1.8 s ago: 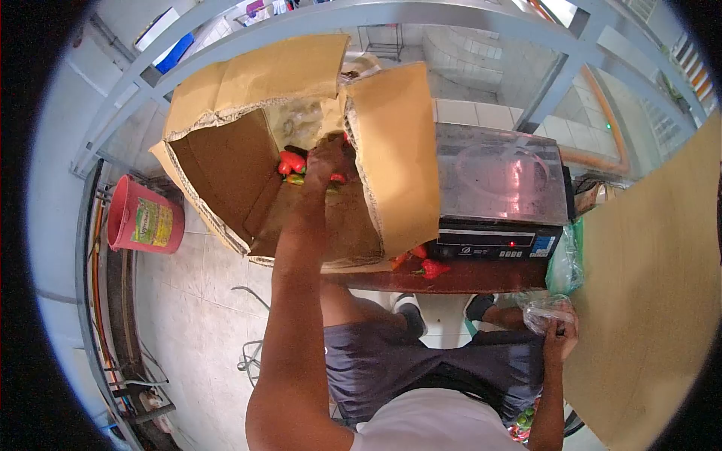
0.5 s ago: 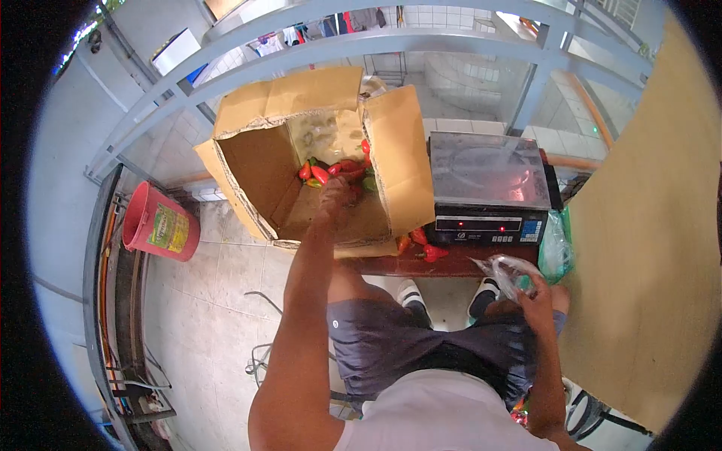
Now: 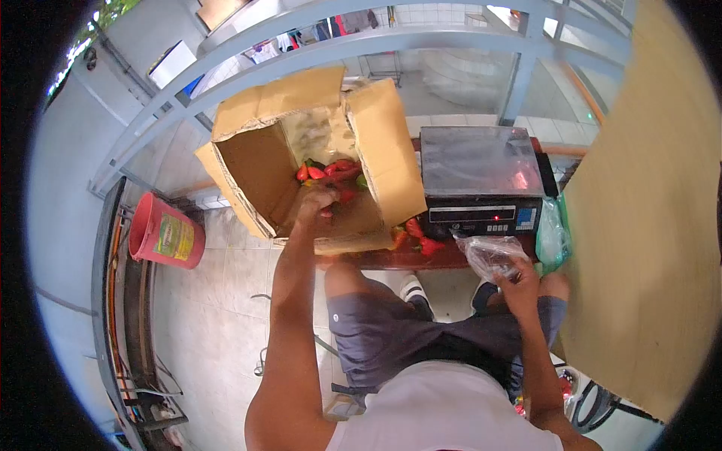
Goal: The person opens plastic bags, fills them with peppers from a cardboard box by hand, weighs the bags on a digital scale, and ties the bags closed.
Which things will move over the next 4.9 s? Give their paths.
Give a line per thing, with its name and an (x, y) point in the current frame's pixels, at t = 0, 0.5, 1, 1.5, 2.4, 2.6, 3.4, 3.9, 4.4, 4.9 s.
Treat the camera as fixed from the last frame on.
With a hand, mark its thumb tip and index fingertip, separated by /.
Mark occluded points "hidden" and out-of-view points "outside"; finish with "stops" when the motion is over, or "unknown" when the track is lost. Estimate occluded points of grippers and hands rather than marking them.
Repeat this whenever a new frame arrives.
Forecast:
clear plastic bag: (492, 256) (466, 258) (474, 250) (479, 247) (476, 248) (476, 253) (487, 251) (485, 226) (487, 160) (486, 170)
handful of red and green peppers: (327, 207) (420, 261) (471, 252) (481, 255) (476, 254) (474, 257) (480, 253) (483, 250) (485, 168) (482, 176)
plump green pepper: (362, 180) (362, 180) (362, 180) (362, 180) (359, 189) (359, 191) (457, 276) (423, 281) (404, 307) (424, 316)
red pepper: (354, 148) (354, 148) (354, 148) (354, 148) (349, 155) (351, 160) (466, 230) (431, 227) (402, 282) (438, 295)
slim green pepper: hidden hidden hidden hidden hidden hidden (483, 254) (480, 229) (492, 152) (485, 161)
left hand: (344, 197)/(343, 192) (418, 265)/(427, 239) (470, 228)/(476, 225) (375, 210)/(377, 201) (376, 164)/(374, 147) (363, 166)/(356, 159) (479, 245)/(470, 227) (447, 240)/(441, 208) (399, 268)/(408, 269) (428, 285)/(437, 282)
right hand: (498, 280)/(509, 257) (484, 272)/(490, 248) (484, 266)/(490, 239) (484, 262)/(492, 236) (479, 262)/(485, 239) (474, 269)/(482, 244) (483, 272)/(494, 235) (488, 224)/(490, 183) (490, 178)/(504, 138) (515, 215)/(519, 186)

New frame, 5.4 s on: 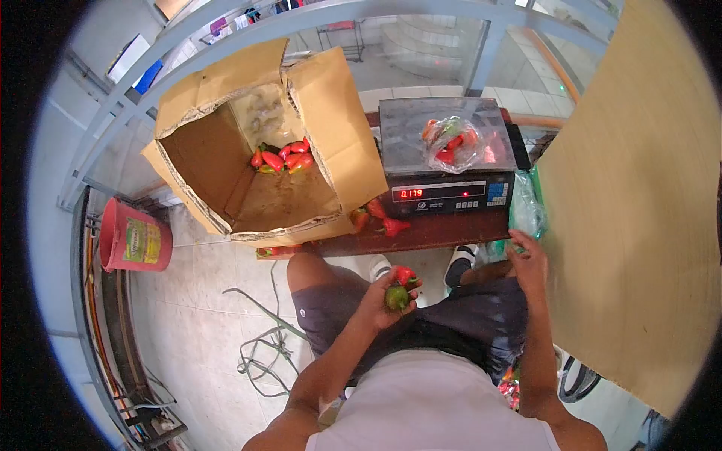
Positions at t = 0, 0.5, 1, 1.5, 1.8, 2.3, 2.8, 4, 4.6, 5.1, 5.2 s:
clear plastic bag: (452, 143) (455, 131) (470, 220) (487, 224) (477, 238) (467, 271) (501, 217) (425, 246) (417, 227) stops
handful of red and green peppers: (448, 150) (443, 139) (457, 243) (473, 244) (477, 284) (469, 280) (494, 216) hidden (417, 224) (414, 225) (410, 227)
plump green pepper: (396, 298) (305, 189) (309, 164) stops
red pepper: (404, 276) (294, 179) hidden hidden hidden hidden hidden hidden hidden hidden hidden
slim green pepper: (449, 135) (456, 129) (449, 239) (487, 269) (510, 288) (513, 237) (512, 197) hidden hidden hidden hidden
left hand: (393, 267)/(409, 272) (283, 195)/(290, 190) (465, 187)/(464, 177) (513, 226)/(504, 213) (555, 138)/(514, 131) (486, 264)/(494, 244) (477, 325)/(480, 312) (404, 272)/(410, 261) (413, 261)/(417, 272) (438, 266)/(434, 246) (441, 265)/(437, 248)
right hand: (509, 251)/(512, 233) (474, 137)/(470, 110) (532, 189)/(534, 178) (497, 252)/(496, 191) (440, 267)/(426, 253) (462, 253)/(456, 246) (505, 247)/(510, 242) (434, 260)/(441, 253) (436, 270)/(426, 256) (448, 246)/(443, 242) (451, 248)/(445, 246)

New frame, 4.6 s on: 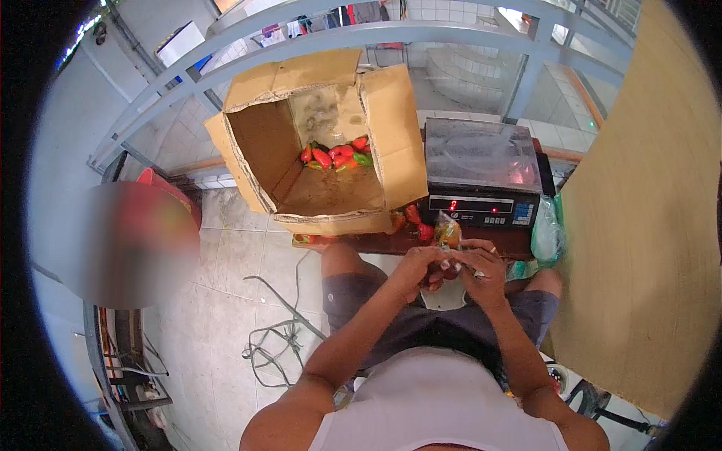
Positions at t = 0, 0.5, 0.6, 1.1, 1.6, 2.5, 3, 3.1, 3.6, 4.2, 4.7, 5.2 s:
clear plastic bag: (448, 235) (453, 235) (450, 236) (445, 247) (441, 260) (538, 387) hidden hidden hidden hidden hidden hidden
clear plastic bag: hidden hidden hidden hidden hidden hidden hidden (546, 238) (551, 238) (561, 278) (491, 273) (464, 261)
handful of red and green peppers: (448, 231) (444, 233) (440, 235) (439, 244) (441, 274) (539, 385) hidden hidden hidden hidden hidden hidden
slim green pepper: hidden hidden hidden hidden (449, 271) (532, 390) hidden hidden hidden hidden hidden hidden
left hand: (444, 255)/(446, 266) (465, 261)/(465, 240) (469, 260)/(468, 241) (470, 268)/(468, 254) (478, 270)/(476, 246) (456, 288)/(457, 279) (447, 290)/(447, 278) (441, 290)/(441, 279) (538, 268)/(550, 259) (519, 265)/(534, 236) (439, 240)/(444, 236) (416, 234)/(420, 239)
right hand: (464, 265)/(457, 249) (475, 247)/(472, 244) (478, 249)/(473, 246) (475, 267)/(476, 258) (504, 277)/(508, 266) (543, 399)/(550, 395) (541, 245)/(546, 243) (541, 241)/(546, 240) (553, 241)/(552, 241) (576, 243)/(569, 251) (533, 249)/(523, 259) (523, 281)/(515, 274)

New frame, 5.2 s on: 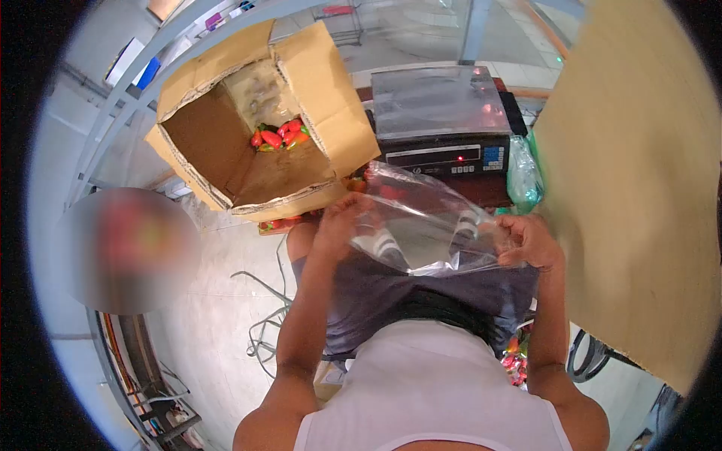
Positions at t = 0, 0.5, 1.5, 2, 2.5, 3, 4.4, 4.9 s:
clear plastic bag: (426, 223) (452, 203) (465, 221) (458, 223) (450, 221) (430, 213) (437, 234) (435, 235)
left hand: (369, 201)/(374, 206) (412, 227)/(401, 187) (438, 242)/(439, 240) (435, 244)/(433, 250) (434, 250)/(431, 247) (408, 232)/(401, 238) (423, 249)/(416, 240) (419, 255)/(422, 242)
right hand: (499, 237)/(489, 229) (496, 207)/(495, 206) (467, 211)/(467, 205) (459, 217)/(459, 210) (478, 192)/(485, 184) (462, 221)/(457, 226) (456, 229)/(457, 210) (453, 232)/(452, 216)

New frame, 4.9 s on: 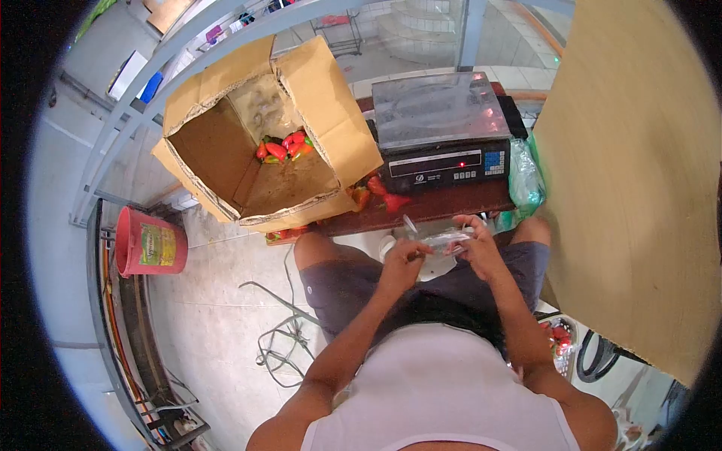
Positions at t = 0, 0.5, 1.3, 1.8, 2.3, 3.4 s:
clear plastic bag: (439, 240) (441, 239) (444, 244) (494, 218) (505, 216) (510, 212)
handful of mostly red peppers: (272, 150) (272, 150) (272, 150) (272, 150) (270, 142) (297, 176)
left hand: (424, 261)/(426, 248) (427, 266)/(425, 258) (426, 270)/(423, 266) (285, 162)/(284, 151) (280, 134)/(269, 126) (324, 170)/(315, 161)
right hand: (456, 237)/(455, 221) (457, 245)/(448, 231) (465, 242)/(460, 234) (514, 224)/(518, 214) (521, 218)/(525, 210) (527, 220)/(531, 216)

